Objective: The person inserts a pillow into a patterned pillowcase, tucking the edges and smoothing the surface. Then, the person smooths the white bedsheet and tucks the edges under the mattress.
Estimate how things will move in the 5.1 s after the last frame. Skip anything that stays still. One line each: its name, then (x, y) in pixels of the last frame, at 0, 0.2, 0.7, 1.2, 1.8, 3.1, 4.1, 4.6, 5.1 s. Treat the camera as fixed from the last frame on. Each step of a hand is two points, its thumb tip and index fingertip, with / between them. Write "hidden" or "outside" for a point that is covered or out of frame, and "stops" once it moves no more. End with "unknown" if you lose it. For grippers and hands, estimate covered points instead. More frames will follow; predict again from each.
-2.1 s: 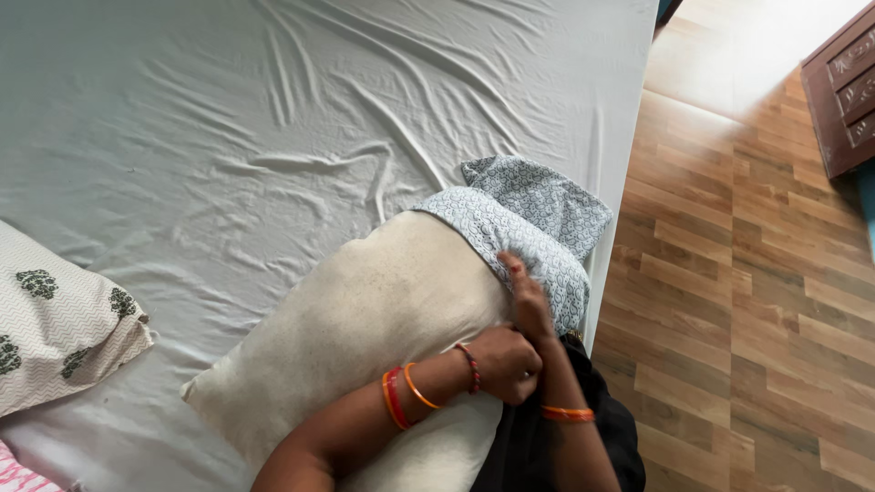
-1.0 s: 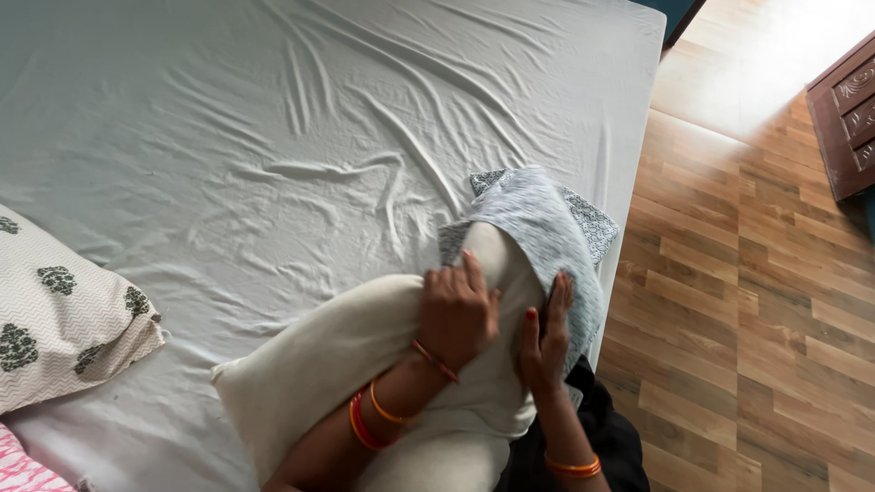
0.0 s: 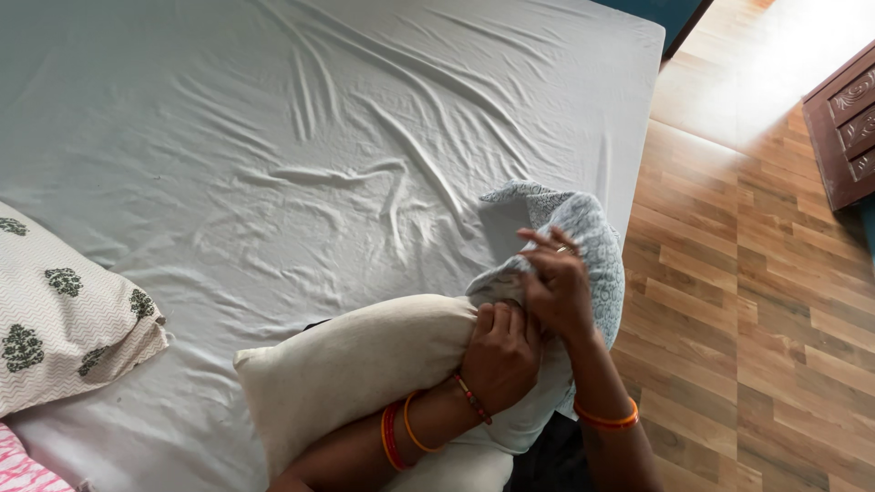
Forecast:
cream pillow: (383, 358) (385, 357) (420, 361) (422, 359) (425, 357) (385, 332) (416, 360) (421, 357) (421, 378)
blue patterned pillowcase: (574, 239) (567, 252) (528, 251) (532, 250) (530, 253) (532, 249) (525, 254) (531, 253) (528, 241)
left hand: (531, 338)/(525, 303) (538, 336)/(541, 303) (435, 258)/(422, 248) (437, 260)/(421, 248) (439, 259)/(422, 247) (535, 335)/(528, 327) (431, 259)/(401, 247) (441, 264)/(425, 251) (461, 285)/(452, 263)
right hand: (524, 266)/(513, 264) (491, 305)/(484, 298) (481, 303)/(491, 277) (496, 311)/(518, 289) (555, 370)/(556, 359) (539, 344)/(545, 366) (492, 301)/(499, 277) (507, 325)/(516, 300) (483, 328)/(525, 294)

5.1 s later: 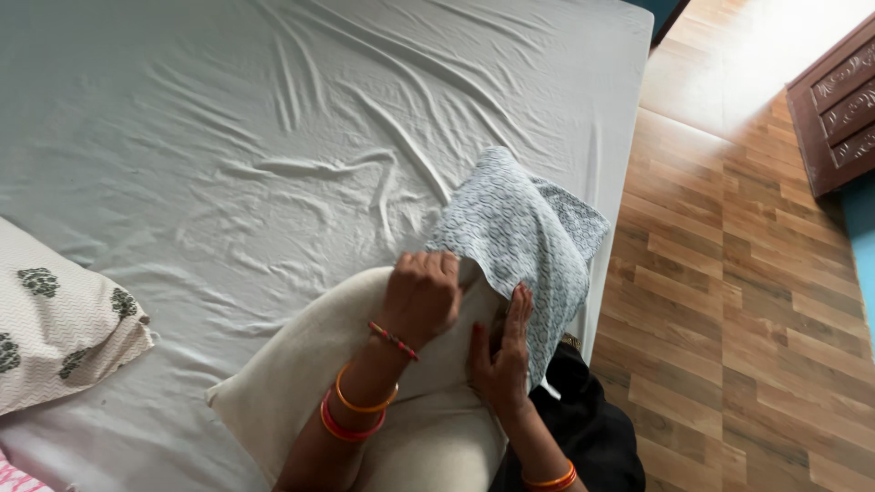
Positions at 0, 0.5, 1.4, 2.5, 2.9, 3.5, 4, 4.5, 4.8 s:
cream pillow: (417, 376) (362, 342) (351, 340) (377, 337) (374, 336) (374, 336) (376, 342) (387, 341) (378, 341)
blue patterned pillowcase: (522, 235) (521, 230) (511, 242) (510, 251) (507, 253) (505, 248) (504, 254) (518, 244) (522, 246)
left hand: (456, 282)/(446, 259) (466, 293)/(460, 286) (453, 312)/(441, 268) (500, 394)/(500, 350) (498, 396)/(500, 359) (492, 398)/(500, 359) (497, 406)/(498, 369) (496, 482)/(496, 404) (497, 433)/(490, 361)
right hand: (479, 324)/(520, 289) (489, 288)/(479, 273) (468, 314)/(491, 282) (513, 342)/(513, 329) (524, 345)/(543, 319) (504, 358)/(529, 334) (529, 356)/(542, 342) (545, 330)/(541, 350) (520, 331)/(522, 349)

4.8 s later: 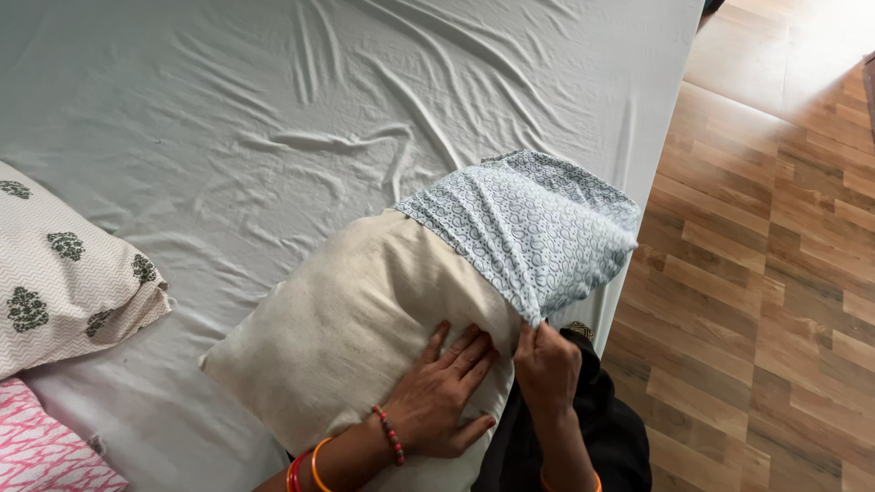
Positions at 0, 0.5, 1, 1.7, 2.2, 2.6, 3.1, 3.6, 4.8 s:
cream pillow: (376, 321) (380, 320) (400, 343) (386, 371) (445, 370) (446, 377) (406, 369) (428, 345) (419, 324)
blue patterned pillowcase: (533, 230) (528, 234) (537, 234) (571, 203) (612, 197) (614, 205) (605, 231) (549, 229) (542, 229)
left hand: (492, 421)/(490, 348) (507, 397)/(505, 356) (424, 231)/(405, 203) (491, 341)/(481, 288) (548, 398)/(544, 346) (540, 392)/(542, 345) (511, 340)/(506, 302) (430, 253)/(410, 242) (531, 462)/(538, 434)
right hand: (525, 318)/(527, 337) (496, 318)/(497, 314) (489, 289)/(490, 268) (541, 260)/(558, 219) (539, 264)/(548, 244) (547, 255)/(542, 248) (512, 290)/(503, 286) (464, 281)/(473, 249) (559, 336)/(566, 315)

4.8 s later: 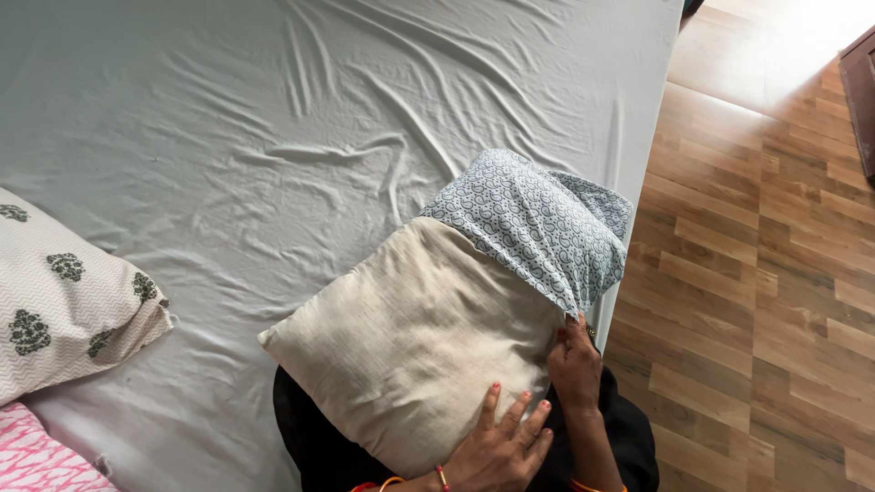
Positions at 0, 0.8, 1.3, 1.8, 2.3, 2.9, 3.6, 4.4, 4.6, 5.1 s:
cream pillow: (424, 328) (407, 289) (396, 293) (392, 274) (385, 274) (436, 308) (497, 319) (418, 402) (398, 353) (425, 339)
blue patterned pillowcase: (540, 230) (538, 224) (540, 226) (542, 223) (550, 226) (549, 224) (573, 184) (538, 226) (510, 209) (479, 216)
left hand: (541, 459)/(546, 431) (458, 355)/(464, 326) (469, 372)/(485, 313) (492, 317)/(490, 305) (455, 254)/(453, 248) (422, 267)/(382, 268) (554, 397)/(540, 363) (538, 411)/(531, 385) (487, 321)/(473, 304) (375, 259)/(354, 243)
right hand: (562, 334)/(568, 313) (519, 332)/(515, 345) (524, 344)/(510, 347) (485, 360)/(478, 371) (481, 284)/(506, 250) (500, 322)/(522, 292) (571, 224)/(566, 194) (468, 374)/(458, 368) (470, 293)/(464, 273) (528, 316)/(549, 287)

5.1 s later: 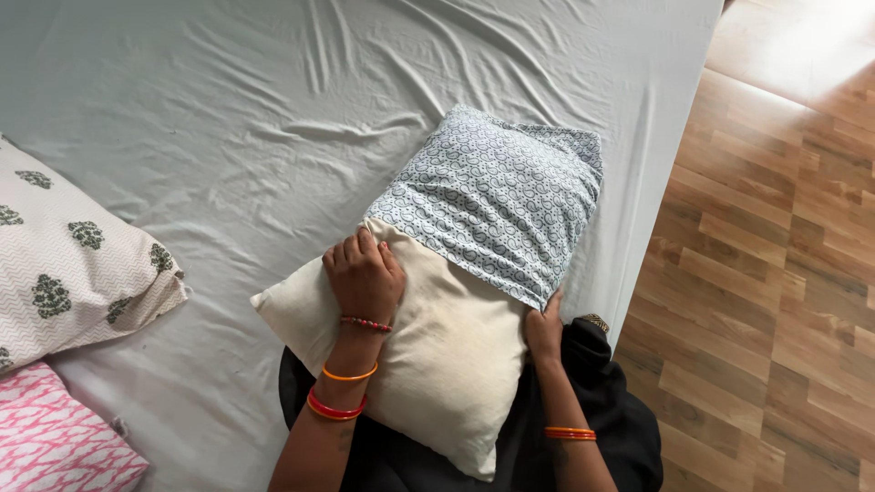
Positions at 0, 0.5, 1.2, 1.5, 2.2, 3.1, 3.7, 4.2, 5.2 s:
cream pillow: (431, 328) (411, 307) (384, 298) (381, 289) (391, 296) (412, 290) (403, 318) (453, 342) (458, 378)
blue patterned pillowcase: (492, 205) (490, 205) (493, 205) (498, 202) (495, 200) (510, 198) (514, 215) (517, 210) (546, 191)
left hand: (384, 245)/(363, 227) (533, 430)/(527, 357) (509, 314)/(509, 290) (509, 282)/(506, 267) (460, 390)/(489, 365) (489, 343)/(491, 326) (504, 332)/(497, 317) (434, 280)/(398, 249) (553, 390)/(539, 337)
right hand: (538, 309)/(560, 281) (556, 308)/(548, 287) (528, 308)/(530, 297) (518, 307)/(518, 304) (540, 302)/(531, 306) (552, 321)/(549, 339) (477, 326)/(482, 278) (500, 312)/(517, 286) (510, 275)/(499, 265)

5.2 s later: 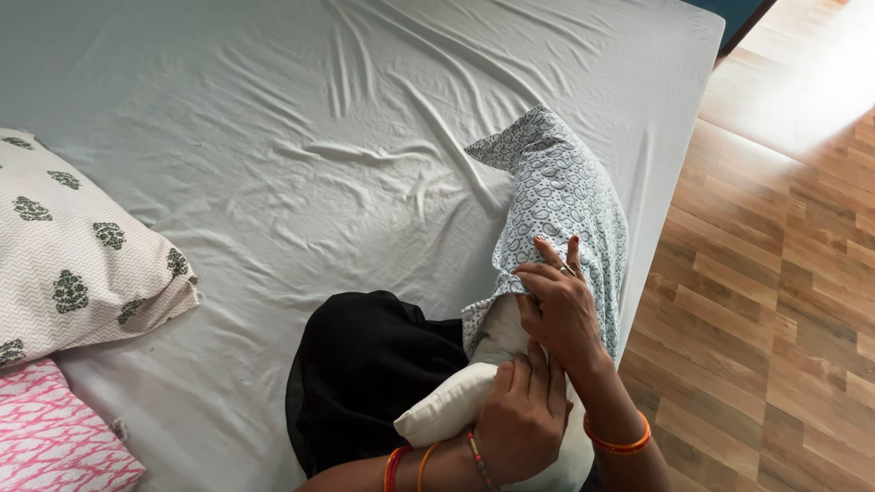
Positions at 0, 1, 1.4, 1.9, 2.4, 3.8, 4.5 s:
cream pillow: (472, 387) (486, 368) (485, 356) (429, 319) (414, 304) (382, 305) (427, 338)
blue patterned pillowcase: (561, 212) (525, 233) (529, 230) (507, 228) (505, 228) (507, 235) (508, 236)
left hand: (565, 402)/(553, 349) (458, 295)/(441, 300) (438, 265)/(436, 266) (529, 468)/(538, 402) (510, 359)/(520, 330) (466, 328)/(460, 301) (408, 272)/(385, 241)
right hand: (524, 290)/(513, 280) (554, 336)/(581, 296) (579, 342)/(578, 339) (554, 330)/(563, 313) (549, 340)/(553, 318) (473, 352)/(477, 316) (483, 331)/(489, 307)

